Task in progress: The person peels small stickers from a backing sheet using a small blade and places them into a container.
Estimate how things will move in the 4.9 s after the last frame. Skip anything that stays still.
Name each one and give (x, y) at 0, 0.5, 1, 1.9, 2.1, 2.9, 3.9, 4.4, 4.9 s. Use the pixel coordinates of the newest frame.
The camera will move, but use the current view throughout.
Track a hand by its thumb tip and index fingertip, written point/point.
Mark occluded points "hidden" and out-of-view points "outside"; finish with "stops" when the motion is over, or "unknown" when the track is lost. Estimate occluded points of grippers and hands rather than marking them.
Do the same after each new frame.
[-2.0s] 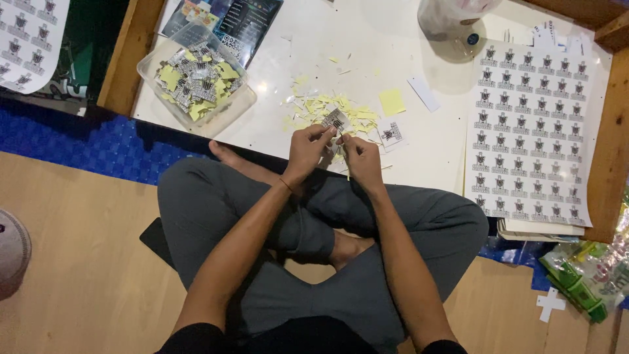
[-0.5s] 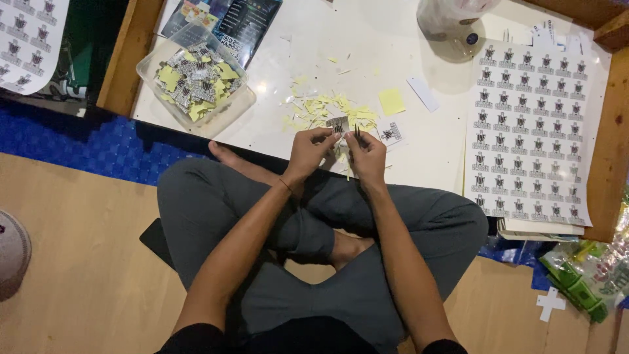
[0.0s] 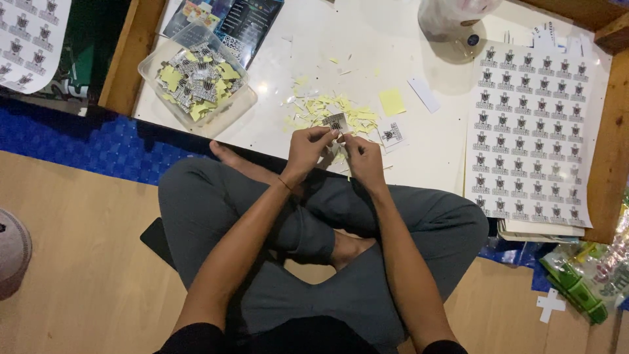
small printed logo sticker: (336, 123) (336, 123) (335, 124) (350, 124) (349, 124) (341, 122) (345, 124) (340, 119) (345, 129)
small dark snips: (343, 141) (344, 140) (343, 141) (366, 134) (361, 137) (339, 139) (341, 139) (355, 141) (363, 140)
right hand: (345, 135)/(337, 145) (346, 135)/(338, 145) (345, 135)/(338, 147) (356, 133)/(353, 139) (352, 132)/(352, 139) (344, 139)/(334, 149) (343, 136)/(339, 153) (343, 135)/(343, 133) (350, 134)/(352, 135)

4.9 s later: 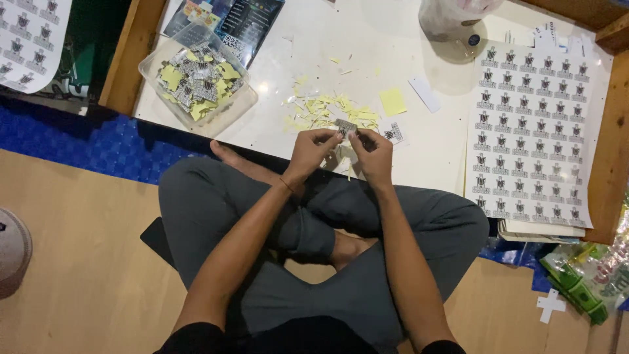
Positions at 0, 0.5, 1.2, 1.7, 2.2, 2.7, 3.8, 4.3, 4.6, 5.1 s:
small dark snips: (363, 140) (343, 138) (343, 138) (342, 139) (343, 139) (341, 139) (343, 139) (343, 141) (343, 141) (359, 142)
left hand: (343, 135)/(342, 132) (335, 128)/(336, 128) (335, 129)/(337, 131) (336, 133)/(330, 112) (334, 132)/(331, 115) (334, 131)/(330, 114) (338, 133)/(333, 116) (337, 134)/(332, 118) stops
right hand: (350, 134)/(352, 134) (347, 133)/(348, 157) (346, 133)/(340, 148) (346, 132)/(340, 149) (348, 133)/(348, 159) (346, 136)/(344, 158) (347, 134)/(343, 155) (347, 133)/(342, 153) (346, 134)/(342, 155) (347, 130)/(343, 135)

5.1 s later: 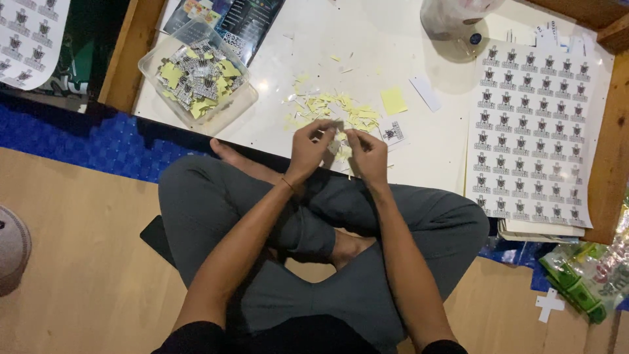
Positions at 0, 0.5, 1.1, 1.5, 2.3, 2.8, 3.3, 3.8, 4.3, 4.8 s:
small printed logo sticker: (335, 127) (344, 126) (341, 124) (341, 123) (341, 123) (342, 132) (343, 145) stops
small dark snips: (360, 141) (360, 133) (346, 137) (346, 137) (346, 139) (358, 137) (362, 136) (349, 133) stops
left hand: (334, 128)/(334, 121) (343, 131)/(343, 135) (337, 129)/(335, 131) (336, 128)/(336, 133) (337, 129)/(336, 132) (343, 137)/(341, 123) (347, 141)/(348, 131) (344, 132)/(342, 126) stops
right hand: (348, 129)/(344, 134) (355, 133)/(353, 137) (349, 133)/(346, 154) (350, 129)/(346, 153) (348, 129)/(342, 146) (347, 135)/(348, 135) (350, 131)/(350, 137) (353, 130)/(340, 142) (353, 124)/(337, 133) (352, 128)/(338, 126)

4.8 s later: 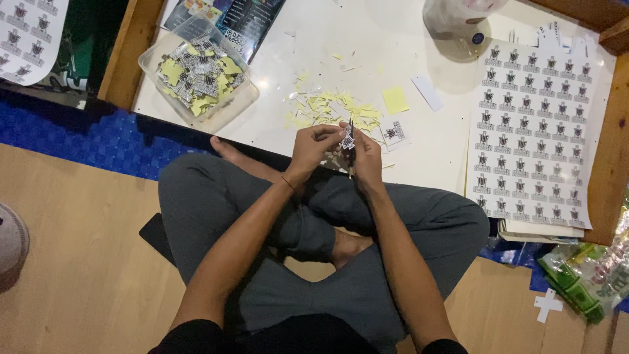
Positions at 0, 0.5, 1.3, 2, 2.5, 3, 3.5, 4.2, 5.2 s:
small printed logo sticker: (347, 141) (347, 140) (349, 139) (350, 139) (350, 139) (349, 140) (348, 140) (344, 135) (345, 125)
small dark snips: (352, 131) (352, 130) (353, 130) (353, 130) (352, 130) (351, 131) (352, 134) (358, 131) (375, 134)
left hand: (345, 132)/(342, 129) (344, 131)/(342, 129) (346, 133)/(343, 131) (345, 135)/(344, 133) (346, 134)/(343, 132) (342, 133)/(343, 129) (343, 135)/(343, 132) (341, 127)/(339, 126) (339, 132)/(330, 122)
right hand: (353, 128)/(340, 125) (355, 130)/(342, 124) (359, 131)/(346, 124) (357, 129)/(340, 130) (358, 130)/(342, 138) (357, 130)/(345, 141) (358, 131)/(348, 145) (362, 126)/(350, 123) (362, 123)/(355, 124)

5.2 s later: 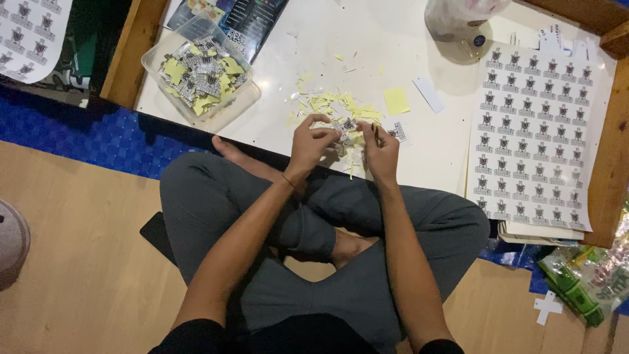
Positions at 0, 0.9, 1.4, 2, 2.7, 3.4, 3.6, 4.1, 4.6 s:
small dark snips: (376, 135) (364, 141) (369, 137) (342, 138) stops
right hand: (364, 123)/(357, 125) (351, 138)/(344, 132) (354, 130)/(352, 131) (348, 132)/(338, 154) stops

